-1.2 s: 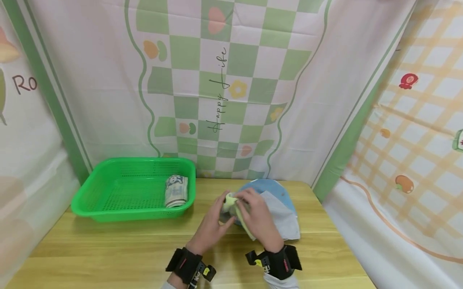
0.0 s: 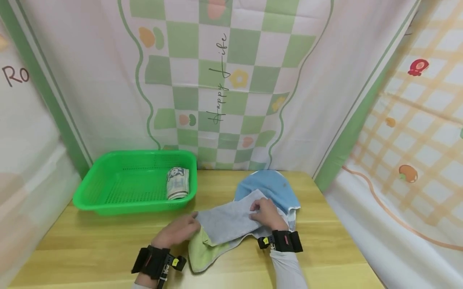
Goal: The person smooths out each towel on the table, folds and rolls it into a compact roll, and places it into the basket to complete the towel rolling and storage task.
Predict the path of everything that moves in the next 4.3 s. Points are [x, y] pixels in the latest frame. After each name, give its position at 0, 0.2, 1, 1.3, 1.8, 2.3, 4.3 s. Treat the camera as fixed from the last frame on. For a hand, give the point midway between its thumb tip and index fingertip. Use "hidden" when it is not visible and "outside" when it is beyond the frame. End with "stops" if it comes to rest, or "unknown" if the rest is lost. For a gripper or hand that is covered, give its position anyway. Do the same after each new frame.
grey and green towel: [230, 226] [229, 227] [219, 235] [218, 232] [226, 210] [223, 240] [223, 252]
left hand: [204, 233] [207, 231] [212, 212] [199, 216] [176, 195] [175, 249] [183, 233]
right hand: [259, 217] [261, 218] [245, 215] [263, 200] [285, 181] [274, 243] unknown

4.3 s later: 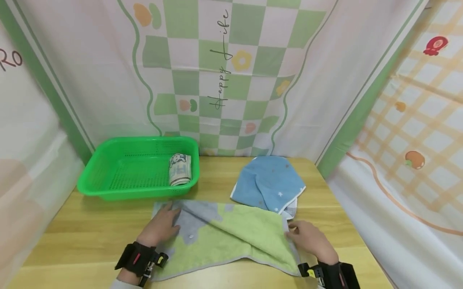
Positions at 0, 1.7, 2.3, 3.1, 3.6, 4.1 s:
grey and green towel: [226, 238] [227, 244] [225, 240] [224, 240] [225, 236] [228, 221]
left hand: [186, 220] [189, 223] [180, 211] [178, 215] [179, 204] [178, 192]

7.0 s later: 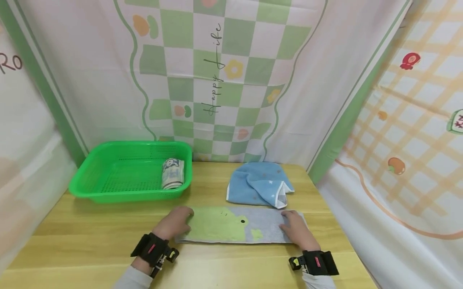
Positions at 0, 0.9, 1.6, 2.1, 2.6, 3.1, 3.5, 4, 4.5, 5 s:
grey and green towel: [239, 226] [246, 225] [245, 227] [238, 226] [224, 226] [223, 221] [216, 215] [212, 222] [209, 223] [213, 221]
left hand: [198, 225] [201, 225] [206, 220] [220, 213] [234, 210] [230, 208] [207, 199] [189, 216] [185, 217] [202, 219]
right hand: [290, 221] [316, 223] [308, 210] [278, 196] [236, 204] [223, 208] [238, 205] [235, 225] [236, 223] [235, 228]

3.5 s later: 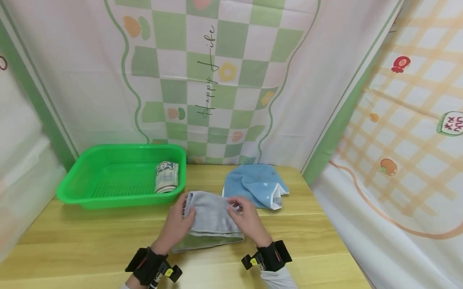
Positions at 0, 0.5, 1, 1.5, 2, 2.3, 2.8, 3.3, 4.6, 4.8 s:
grey and green towel: [211, 218] [206, 226] [203, 227] [207, 225] [210, 219] [212, 220] [212, 215] [207, 210] [205, 204] [205, 204]
left hand: [201, 202] [184, 220] [179, 221] [196, 223] [215, 231] [215, 229] [210, 236] [213, 244] [212, 222] [211, 222]
right hand: [233, 208] [230, 228] [231, 226] [230, 232] [230, 240] [226, 241] [220, 233] [222, 227] [224, 222] [224, 224]

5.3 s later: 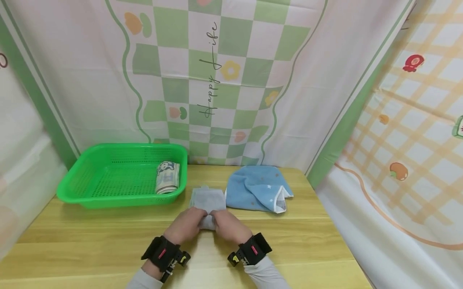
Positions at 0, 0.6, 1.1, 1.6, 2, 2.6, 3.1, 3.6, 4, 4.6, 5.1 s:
grey and green towel: [208, 206] [204, 206] [208, 211] [206, 216] [208, 220] [208, 221] [209, 219] [209, 221] [210, 218] [178, 185] [149, 166]
left hand: [210, 225] [211, 216] [212, 224] [214, 222] [212, 219] [214, 219] [216, 221] [215, 226] [214, 224] [185, 191] [156, 178]
right hand: [219, 221] [218, 219] [219, 220] [219, 226] [215, 222] [219, 216] [217, 223] [220, 222] [221, 223] [191, 182] [182, 172]

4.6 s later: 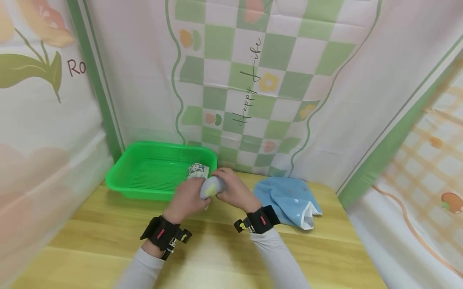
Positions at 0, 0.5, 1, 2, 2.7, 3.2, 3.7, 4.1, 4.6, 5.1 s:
grey and green towel: [211, 187] [186, 167] [176, 164] [181, 175] [179, 178] stops
blue towel with white trim: [288, 201] [288, 201] [288, 201] [288, 201] [287, 199] [281, 204] [266, 213] [257, 218] [255, 231] [256, 231]
left hand: [216, 193] [190, 178] [179, 173] [185, 180] [227, 190] [241, 206] [242, 216] [242, 206] [257, 217] [234, 221]
right hand: [221, 185] [212, 175] [212, 185] [212, 189] [267, 198] [270, 216] [247, 228] [244, 223] [253, 219] [290, 209]

